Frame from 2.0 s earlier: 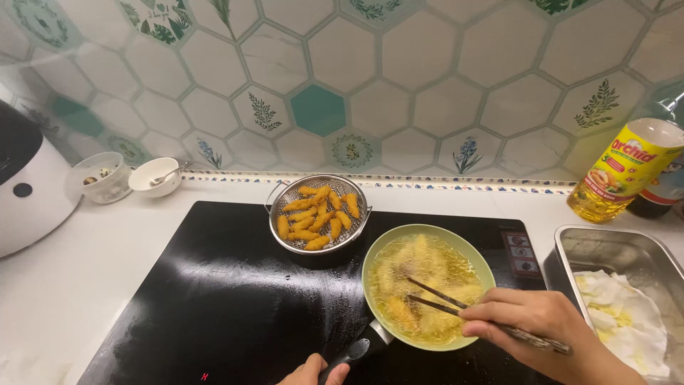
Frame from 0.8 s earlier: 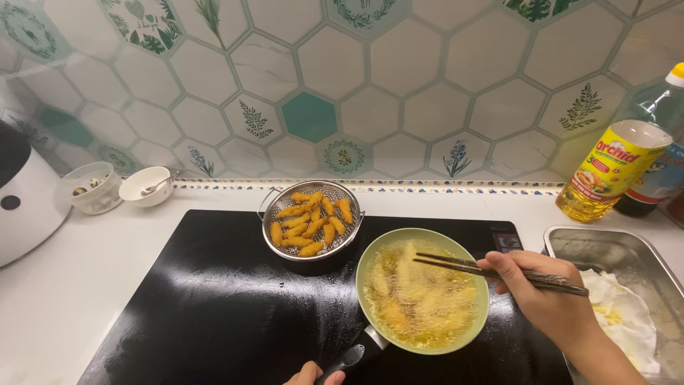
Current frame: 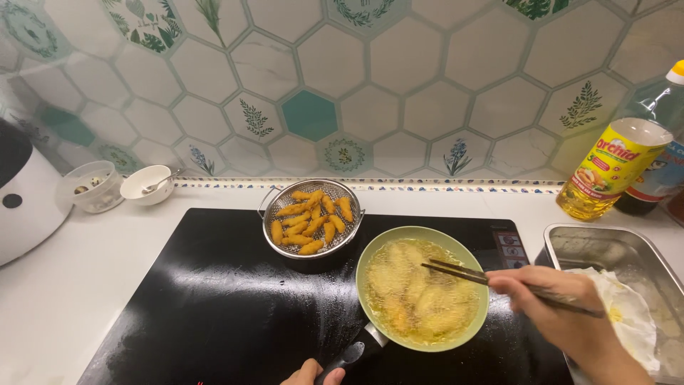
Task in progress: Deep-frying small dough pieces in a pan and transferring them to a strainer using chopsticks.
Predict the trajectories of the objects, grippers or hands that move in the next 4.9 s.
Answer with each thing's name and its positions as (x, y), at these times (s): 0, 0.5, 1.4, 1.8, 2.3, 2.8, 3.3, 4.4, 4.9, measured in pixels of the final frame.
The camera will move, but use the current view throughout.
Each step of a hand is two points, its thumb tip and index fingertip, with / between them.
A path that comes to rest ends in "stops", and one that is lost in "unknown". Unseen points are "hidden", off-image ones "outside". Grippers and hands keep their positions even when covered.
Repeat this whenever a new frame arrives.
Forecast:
pair of dark chopsticks: (513, 288) (528, 294) (551, 308) (559, 322) (533, 326) (551, 328) (540, 331) (526, 342) (513, 337)
pale dough piece: (445, 321) (445, 321) (445, 321) (445, 321) (442, 311) (446, 302) (436, 303) hidden hidden
right hand: (500, 284)/(495, 277) (526, 281)/(513, 279) (542, 288)/(537, 292) (535, 303)/(534, 309) (517, 320)/(512, 311) (537, 305)/(531, 305) (528, 323)/(521, 314) (507, 355)/(502, 339) (506, 351)/(499, 329)

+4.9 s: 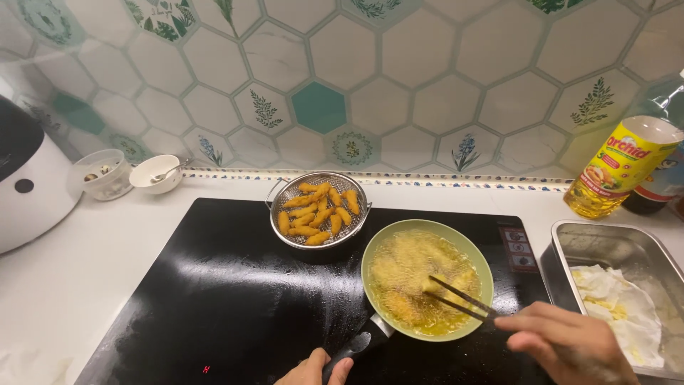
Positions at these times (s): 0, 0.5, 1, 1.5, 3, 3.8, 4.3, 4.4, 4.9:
pair of dark chopsticks: (520, 329) (544, 302) (521, 319) (487, 325) (486, 302) (485, 305) (468, 311) (475, 306) (521, 288)
right hand: (513, 343)/(506, 322) (552, 279)/(529, 290) (500, 322)/(496, 302) (470, 340)/(469, 320) (467, 310)/(464, 292) (471, 314)/(467, 296) (452, 321)/(451, 302) (462, 314)/(459, 296) (534, 274)/(509, 274)

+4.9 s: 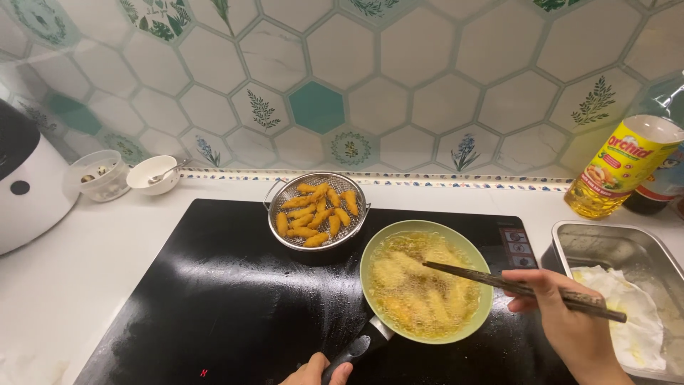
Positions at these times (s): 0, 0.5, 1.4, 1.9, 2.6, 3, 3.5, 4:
pair of dark chopsticks: (524, 289) (467, 318) (505, 289) (460, 319) (490, 293) (498, 288) (522, 300) (523, 294)
right hand: (537, 275)/(512, 275) (452, 327)/(448, 307) (510, 279)/(497, 276) (445, 331)/(442, 316) (491, 286)/(479, 284) (495, 277)/(487, 277) (519, 280)/(511, 289) (522, 283)/(511, 286)

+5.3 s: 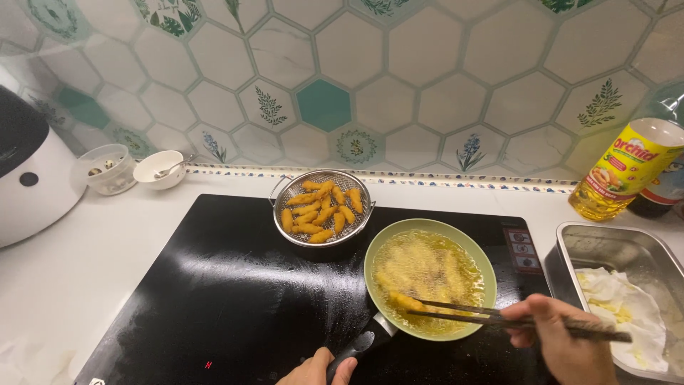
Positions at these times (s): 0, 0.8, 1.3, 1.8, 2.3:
pair of dark chopsticks: (519, 321) (520, 325) (488, 344) (508, 302) (494, 319)
right hand: (535, 300)/(514, 314) (531, 302)/(515, 314) (466, 341)/(472, 338) (518, 285)/(497, 291) (481, 304)/(478, 314)

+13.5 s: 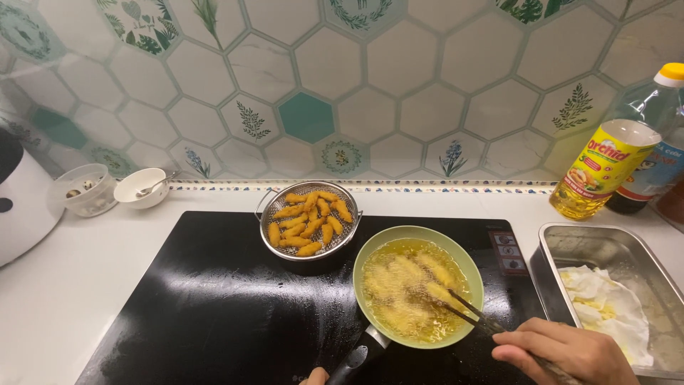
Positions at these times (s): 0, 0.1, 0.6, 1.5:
pair of dark chopsticks: (508, 341) (543, 335) (503, 351) (486, 362)
right hand: (511, 350)/(510, 339) (534, 324)/(525, 324) (503, 361)/(499, 348) (483, 381)/(484, 360)

